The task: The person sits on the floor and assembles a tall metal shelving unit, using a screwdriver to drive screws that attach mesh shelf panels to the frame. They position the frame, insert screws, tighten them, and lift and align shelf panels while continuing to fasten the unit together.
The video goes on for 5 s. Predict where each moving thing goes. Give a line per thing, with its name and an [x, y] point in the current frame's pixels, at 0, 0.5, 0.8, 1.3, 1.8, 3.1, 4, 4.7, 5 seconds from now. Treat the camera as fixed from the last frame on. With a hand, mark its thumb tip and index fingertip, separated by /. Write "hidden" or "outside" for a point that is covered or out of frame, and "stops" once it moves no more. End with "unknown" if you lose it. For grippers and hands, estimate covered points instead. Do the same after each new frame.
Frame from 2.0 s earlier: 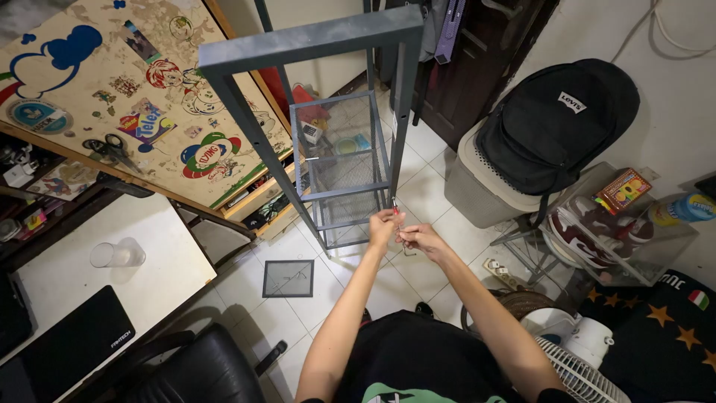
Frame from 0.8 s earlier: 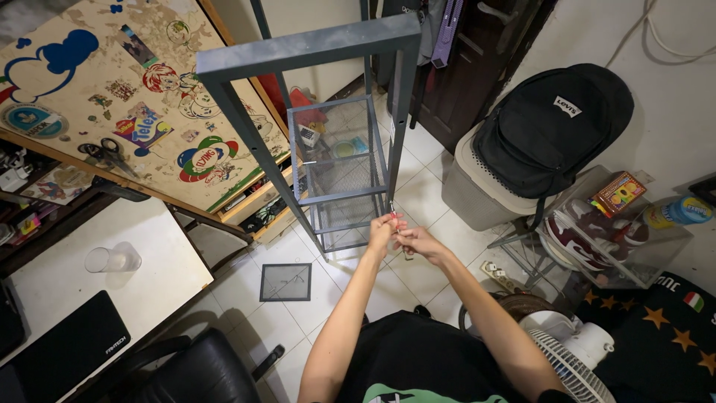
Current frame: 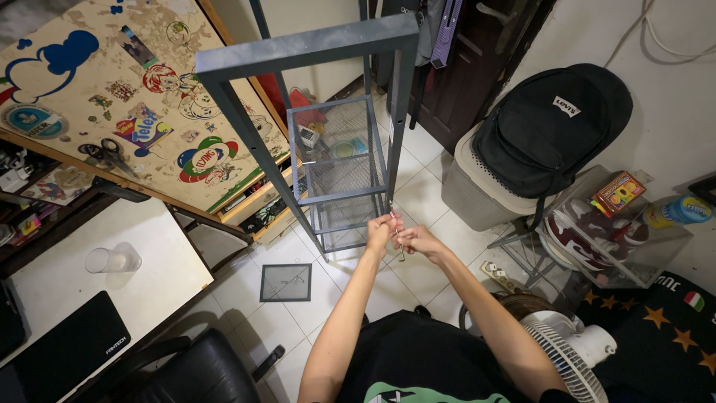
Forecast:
red-handled screwdriver: [397, 228] [397, 226] [396, 227] [397, 225] [399, 244] [426, 190] [395, 179] [375, 188] [456, 131]
silver screw: [392, 207] [393, 207] [393, 208] [392, 207] [386, 226] [349, 173] stops
left hand: [398, 212]/[404, 209] [396, 213]/[403, 207] [393, 209]/[397, 201] [391, 198]/[396, 196] [387, 216]/[391, 215] [327, 221]/[303, 220] [284, 187]/[281, 181] [280, 167]/[265, 154] [337, 208]/[328, 197]
right hand: [392, 238]/[389, 240] [385, 238]/[389, 244] [391, 238]/[390, 243] [390, 241]/[399, 241] [398, 262]/[406, 262] [418, 200]/[419, 198] [379, 190]/[385, 180] [360, 206]/[369, 192] [440, 128]/[444, 135]

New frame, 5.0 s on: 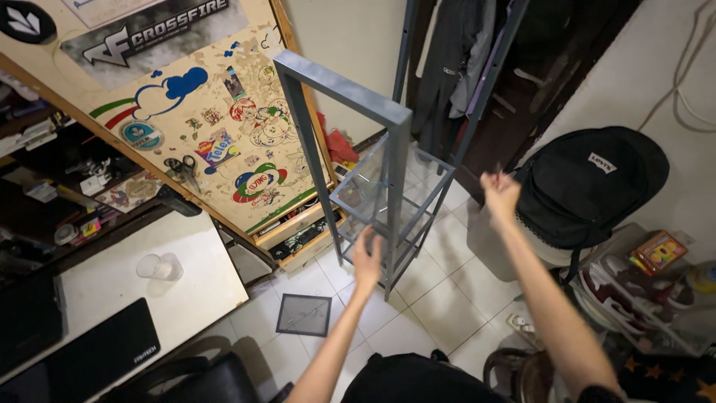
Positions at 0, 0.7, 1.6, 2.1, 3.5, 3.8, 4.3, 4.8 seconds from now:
gray metal shelving unit with mesh shelves: [386, 186] [390, 182] [359, 196] [359, 200] [347, 205] [358, 202] [374, 192] [371, 190]
red-handled screwdriver: [498, 176] [473, 120] [442, 203] [446, 209] hidden hidden hidden [452, 192]
left hand: [378, 238]/[369, 227] [387, 242]/[371, 234] [302, 230]/[289, 220] [303, 228]/[289, 213] [413, 239]/[370, 239] [404, 255]/[356, 243] [368, 254]/[333, 218] [356, 247]/[333, 217]
right hand: [482, 172]/[486, 179] [451, 118]/[453, 112] [421, 201]/[427, 198] [433, 207]/[434, 204] [405, 126]/[405, 108] [422, 142]/[427, 116] [429, 176]/[443, 172] [451, 207]/[449, 200]

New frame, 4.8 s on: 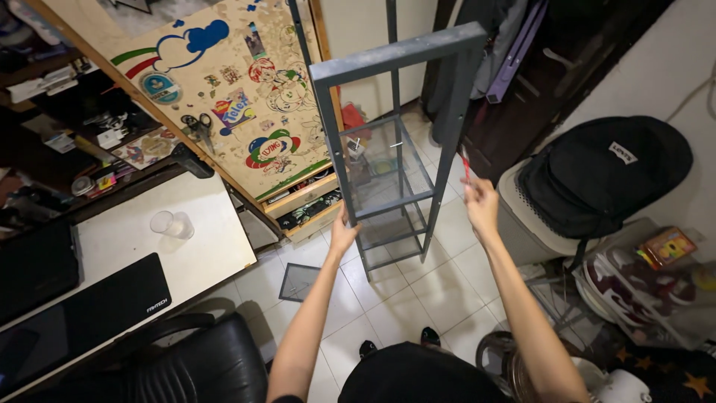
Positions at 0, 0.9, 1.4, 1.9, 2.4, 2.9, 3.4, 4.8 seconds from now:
red-handled screwdriver: [467, 171] [469, 211] [463, 211] [462, 209] [457, 212] [458, 208] [418, 215] [431, 231]
left hand: [365, 220]/[345, 189] [423, 235]/[421, 230] [434, 210]/[434, 205] [431, 210]/[432, 206] [431, 210]/[432, 206] [421, 201]/[411, 199] [378, 198]/[379, 197] [382, 201]/[387, 204]
right hand: [464, 186]/[463, 179] [444, 211]/[449, 208] [443, 207]/[446, 205] [441, 206]/[445, 203] [438, 208]/[438, 204] [440, 205]/[442, 203] [427, 214]/[424, 208] [431, 242]/[426, 244]

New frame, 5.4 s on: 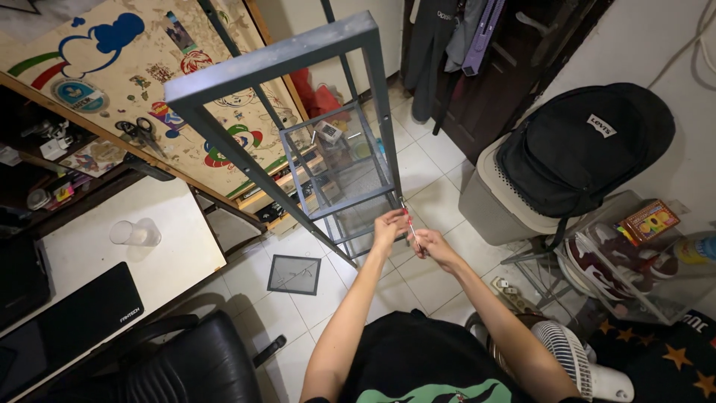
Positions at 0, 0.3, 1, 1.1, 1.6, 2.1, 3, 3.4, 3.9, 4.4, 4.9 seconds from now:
left hand: [408, 211]/[408, 204] [407, 211]/[407, 203] [408, 208]/[411, 205] [409, 208]/[411, 205] [379, 195]/[379, 196] [353, 189]/[348, 178] [355, 190]/[352, 181] [355, 188]/[352, 177] [356, 186]/[354, 177] stops

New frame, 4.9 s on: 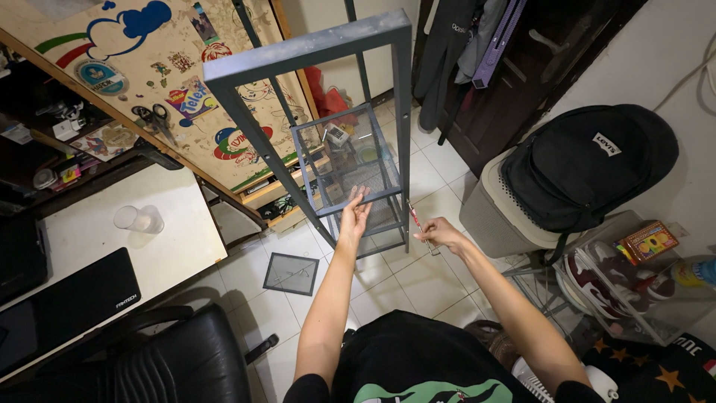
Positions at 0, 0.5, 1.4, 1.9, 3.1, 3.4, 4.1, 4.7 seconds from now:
red-handled screwdriver: [418, 223] [417, 225] [416, 218] [416, 216] [405, 212] hidden hidden [381, 225]
silver screw: [408, 203] [408, 203] [410, 207] [410, 205] [366, 182] stops
left hand: [362, 188]/[363, 183] [362, 189]/[362, 183] [363, 189]/[364, 185] [364, 190]/[362, 182] [365, 187]/[369, 184] [365, 187]/[370, 184] [363, 187]/[367, 181] [322, 253]/[329, 248]
right hand: [409, 234]/[418, 235] [410, 233]/[417, 237] [403, 213]/[405, 209] [406, 205]/[405, 210] [371, 182]/[375, 181] [375, 187]/[381, 191] [375, 181]/[380, 189] [376, 181]/[382, 187]

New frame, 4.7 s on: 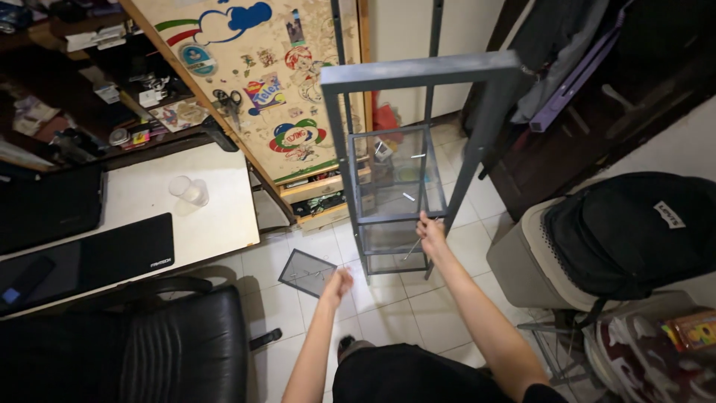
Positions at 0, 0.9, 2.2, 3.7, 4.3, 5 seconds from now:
red-handled screwdriver: [414, 246] hidden [354, 325] [410, 260] stops
left hand: [349, 261]/[356, 258] [379, 201]/[381, 196] [387, 218]/[395, 207] [387, 217]/[393, 207] [388, 217]/[394, 208] [386, 217]/[395, 200]
right hand: [418, 202]/[423, 210] [434, 208]/[437, 218] [344, 321]/[334, 328] [380, 257]/[394, 255] [381, 256]/[393, 253] [381, 249]/[389, 252]

